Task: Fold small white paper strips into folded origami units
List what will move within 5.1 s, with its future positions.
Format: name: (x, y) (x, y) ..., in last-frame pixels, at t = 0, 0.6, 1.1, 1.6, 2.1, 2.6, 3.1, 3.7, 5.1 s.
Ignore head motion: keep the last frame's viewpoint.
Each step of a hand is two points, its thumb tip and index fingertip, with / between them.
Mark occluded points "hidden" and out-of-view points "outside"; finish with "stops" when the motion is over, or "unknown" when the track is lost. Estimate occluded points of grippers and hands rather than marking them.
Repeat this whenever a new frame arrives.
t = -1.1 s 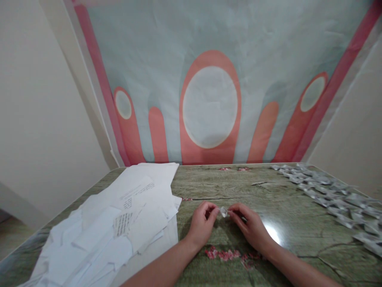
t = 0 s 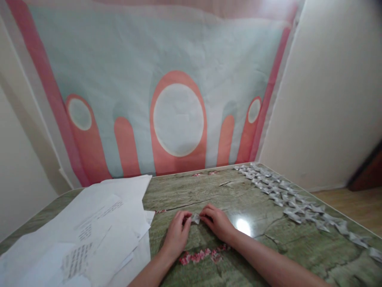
small folded origami unit: (195, 218) (252, 217) (348, 240) (342, 236) (342, 235) (338, 235) (298, 220) hidden hidden
left hand: (191, 218)/(193, 216) (191, 216)/(192, 214) (192, 216)/(193, 214) (192, 216)/(193, 215) (192, 217)/(193, 215) (192, 217)/(193, 215) (192, 219)/(194, 217) (160, 249)/(163, 227) (123, 256)/(127, 249)
right hand: (202, 218)/(200, 219) (257, 212)/(254, 216) (345, 236)/(349, 242) (343, 231)/(354, 235) (345, 234)/(343, 236) (340, 238)/(340, 243) unknown

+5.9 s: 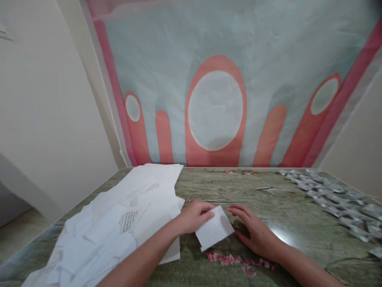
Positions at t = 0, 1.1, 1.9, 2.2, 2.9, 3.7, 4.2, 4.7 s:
white lined paper slip: (214, 228) (225, 219) (219, 218) (218, 217) (216, 216) stops
left hand: (214, 215)/(221, 215) (220, 221)/(220, 226) (240, 269)/(230, 229) (235, 262)/(228, 228) (230, 255)/(228, 226) (230, 252)/(228, 225) (231, 256)/(226, 223) (229, 253)/(226, 221)
right hand: (239, 230)/(228, 212) (236, 221)/(235, 226) (232, 217)/(231, 222) (232, 217)/(233, 222) (230, 218)/(224, 215) (226, 217)/(222, 216) (227, 218)/(224, 214) (227, 218)/(225, 215)

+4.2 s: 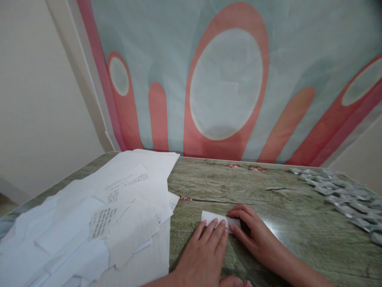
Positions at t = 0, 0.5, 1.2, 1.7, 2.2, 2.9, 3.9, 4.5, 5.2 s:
white lined paper slip: (220, 222) (220, 221) (221, 219) (210, 200) (65, 209) (66, 225) stops
white paper slip with handwriting: (131, 231) (131, 231) (131, 231) (131, 231) (131, 231) (143, 230) (212, 232) (229, 229) (224, 225)
left hand: (237, 282)/(230, 231) (235, 277)/(230, 230) (210, 224)/(205, 219) (197, 200)/(187, 216) (31, 216)/(41, 213) (143, 252)/(141, 224) (214, 214)/(211, 224) (234, 244)/(227, 242) (242, 263)/(236, 235)
right hand: (232, 226)/(228, 220) (233, 226)/(230, 222) (234, 226)/(232, 229) (240, 219)/(238, 222) (237, 225)/(237, 225) (236, 224)/(234, 228) (243, 238)/(231, 222) (240, 235)/(238, 241) (237, 224)/(236, 231)

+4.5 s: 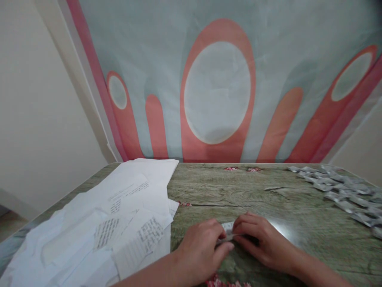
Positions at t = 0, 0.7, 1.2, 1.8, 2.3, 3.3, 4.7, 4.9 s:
left hand: (231, 247)/(226, 245) (241, 266)/(234, 238) outside/(236, 241) stops
right hand: (237, 238)/(236, 244) (235, 227)/(235, 234) (237, 226)/(233, 226) (235, 225)/(231, 228) (234, 220)/(234, 226) (237, 218)/(237, 229) (237, 223)/(238, 228) (236, 224)/(238, 227)

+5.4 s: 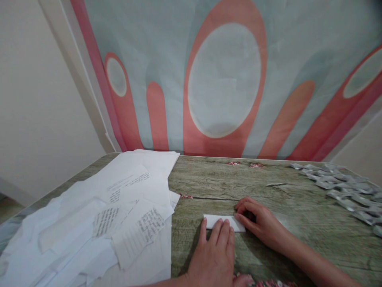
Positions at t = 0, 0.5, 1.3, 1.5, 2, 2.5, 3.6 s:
white paper slip with handwriting: (224, 223) (224, 222) (223, 221) (222, 220) (219, 211) (219, 207) (219, 207)
left hand: (252, 276)/(235, 232) (250, 275)/(235, 231) (252, 277)/(233, 229) (253, 277)/(233, 228) (247, 260)/(231, 218) (245, 253)/(230, 215) (230, 233)/(213, 212)
right hand: (238, 215)/(241, 220) (238, 216)/(238, 218) (240, 210)/(238, 212) (244, 210)/(240, 211) (245, 219)/(229, 216) (242, 223)/(229, 214) (238, 224)/(229, 212)

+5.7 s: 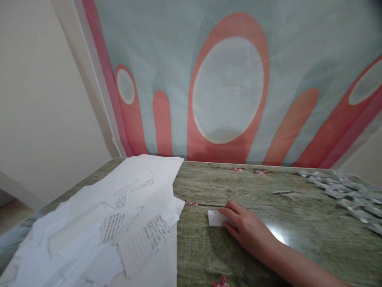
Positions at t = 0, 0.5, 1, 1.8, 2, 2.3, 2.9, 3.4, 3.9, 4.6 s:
white paper slip with handwriting: (221, 218) (232, 225) (232, 225) (232, 216) stops
right hand: (228, 222)/(220, 218) (241, 232)/(234, 235) (247, 235)/(239, 236) (244, 219)/(252, 233) (241, 215)/(248, 225) (239, 216)/(245, 223) (243, 217)/(241, 205) (242, 214)/(238, 212) stops

